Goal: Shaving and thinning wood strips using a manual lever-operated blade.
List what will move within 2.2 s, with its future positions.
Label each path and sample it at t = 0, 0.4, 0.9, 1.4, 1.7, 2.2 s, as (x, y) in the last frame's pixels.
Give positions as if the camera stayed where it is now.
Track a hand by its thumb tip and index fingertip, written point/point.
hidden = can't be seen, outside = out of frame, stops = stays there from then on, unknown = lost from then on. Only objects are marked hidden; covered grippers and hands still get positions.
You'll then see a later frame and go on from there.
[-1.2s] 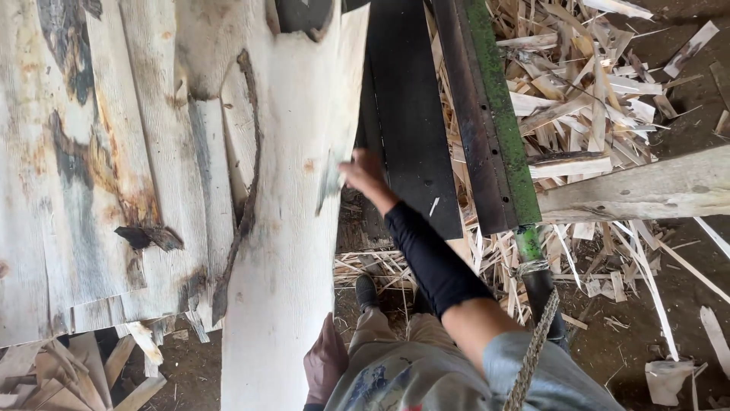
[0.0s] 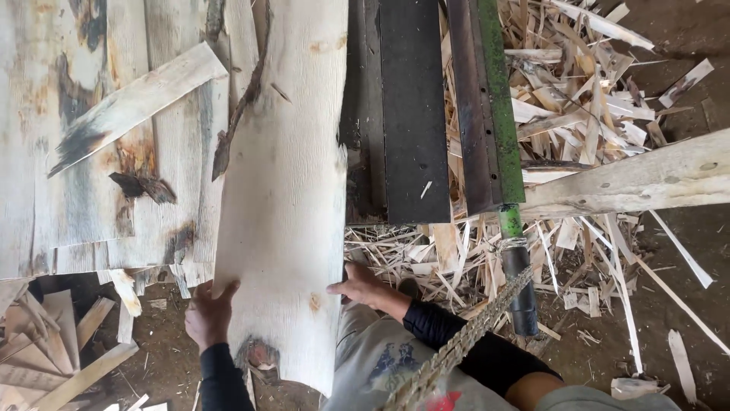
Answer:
wide pale wood veneer sheet: (290, 177) (325, 170) (379, 182) (391, 176) stops
green lever blade with black handle: (493, 126) (493, 126) (493, 126) (486, 134) (491, 136) (473, 153)
left hand: (236, 281)/(207, 282) (272, 253)/(273, 246) (336, 270)/(337, 252) (356, 259)/(345, 236) (361, 256)/(349, 231) (362, 247)/(347, 222)
right hand: (327, 285)/(334, 274) (386, 230)/(391, 240) (449, 237)/(448, 235) (537, 268)/(506, 257) (514, 296)/(510, 252) (489, 290)/(492, 271)

